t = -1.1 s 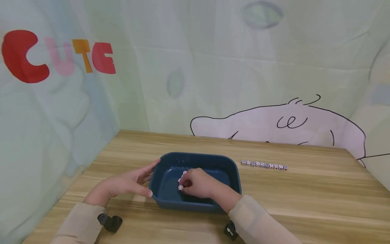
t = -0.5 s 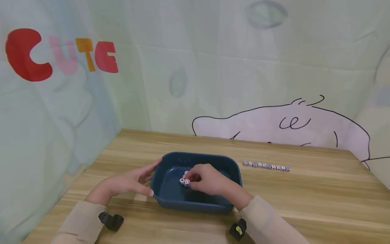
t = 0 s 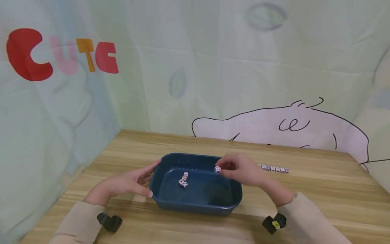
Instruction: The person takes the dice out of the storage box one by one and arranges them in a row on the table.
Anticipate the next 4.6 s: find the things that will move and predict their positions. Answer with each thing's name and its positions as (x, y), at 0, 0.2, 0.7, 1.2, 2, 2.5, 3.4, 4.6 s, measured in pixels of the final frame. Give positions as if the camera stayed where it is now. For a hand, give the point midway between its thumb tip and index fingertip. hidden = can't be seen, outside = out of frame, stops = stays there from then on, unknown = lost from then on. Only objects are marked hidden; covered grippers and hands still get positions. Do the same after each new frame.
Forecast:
white die with red and blue pips: (218, 169) (237, 162) (272, 160) (288, 159) (295, 165) (294, 168) stops
right hand: (211, 169) (228, 164) (262, 161) (278, 160) (286, 165) (285, 168) (284, 170) (275, 156)

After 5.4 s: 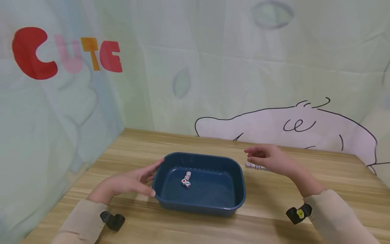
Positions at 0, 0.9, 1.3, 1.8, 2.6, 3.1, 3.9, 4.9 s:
right hand: (238, 156) (189, 172) (180, 177) (179, 179) (180, 181) (181, 183) (179, 185) (181, 178)

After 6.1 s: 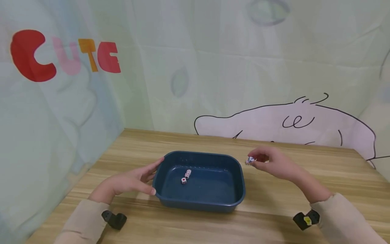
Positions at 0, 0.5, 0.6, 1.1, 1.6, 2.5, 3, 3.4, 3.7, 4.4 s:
white die with red and blue pips: (251, 159) (282, 156) (286, 155) (304, 159) (304, 163) (302, 168) stops
right hand: (242, 160) (271, 156) (276, 156) (293, 158) (294, 162) (294, 168) (294, 167) (292, 158) (282, 152) (247, 151)

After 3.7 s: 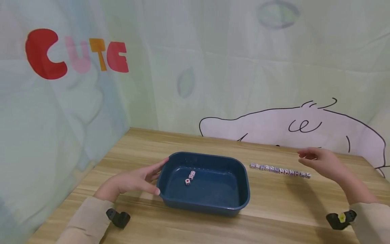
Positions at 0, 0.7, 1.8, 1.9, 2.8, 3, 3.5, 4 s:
right hand: (288, 156) (252, 153) (200, 169) (198, 170) (182, 175) (182, 175) (182, 177) (181, 180)

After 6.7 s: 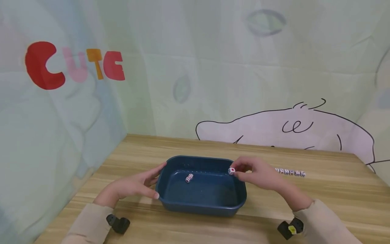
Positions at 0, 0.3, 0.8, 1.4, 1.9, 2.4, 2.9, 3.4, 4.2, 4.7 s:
white die with a large red dot: (232, 171) (262, 162) (290, 163) (308, 166) (311, 172) (309, 174) stops
right hand: (225, 172) (253, 165) (281, 164) (299, 167) (302, 172) (301, 174) (301, 174) (302, 170) (271, 158) (247, 160)

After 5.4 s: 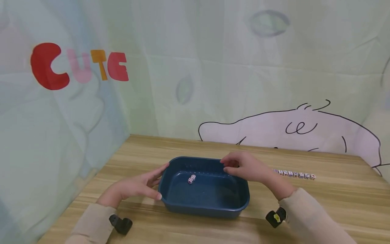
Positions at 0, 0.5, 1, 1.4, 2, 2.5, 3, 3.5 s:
right hand: (215, 166) (198, 170) (183, 175) (184, 174) (186, 176) (186, 177) (187, 179) (188, 180)

